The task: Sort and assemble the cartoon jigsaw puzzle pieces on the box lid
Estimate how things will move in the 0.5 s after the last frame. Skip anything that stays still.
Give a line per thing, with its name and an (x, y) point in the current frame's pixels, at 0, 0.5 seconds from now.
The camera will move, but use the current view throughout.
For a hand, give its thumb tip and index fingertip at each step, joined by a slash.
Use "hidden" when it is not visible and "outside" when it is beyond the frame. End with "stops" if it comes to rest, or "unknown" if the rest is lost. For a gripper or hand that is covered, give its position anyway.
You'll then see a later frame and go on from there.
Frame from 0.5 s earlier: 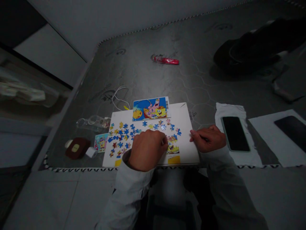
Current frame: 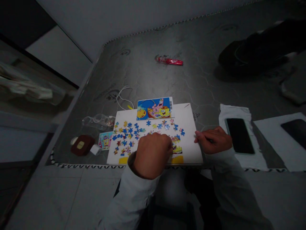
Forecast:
left hand: (168, 146)/(168, 148) (152, 140)/(151, 141)

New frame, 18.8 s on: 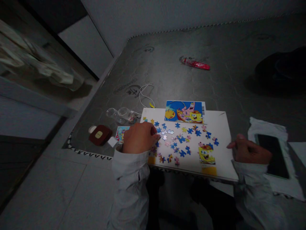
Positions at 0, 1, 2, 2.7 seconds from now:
left hand: (156, 136)/(155, 134) (179, 135)/(179, 136) (188, 136)/(196, 132) (181, 135)/(183, 136)
right hand: (235, 136)/(228, 142) (242, 137)/(231, 146) (232, 137)/(226, 148) (233, 138)/(226, 148)

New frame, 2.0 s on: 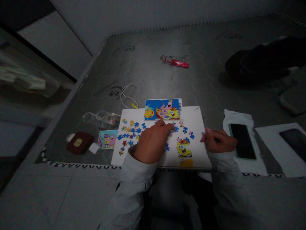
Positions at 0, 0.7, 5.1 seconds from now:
left hand: (165, 134)/(174, 129) (159, 133)/(162, 134) (158, 134)/(160, 131)

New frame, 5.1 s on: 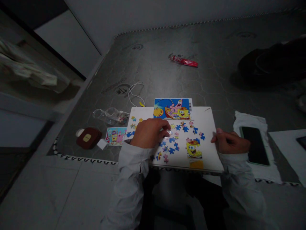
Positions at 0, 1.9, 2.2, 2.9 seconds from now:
left hand: (167, 133)/(169, 130) (162, 141)/(160, 137) (171, 143)/(172, 137) (176, 139)/(176, 133)

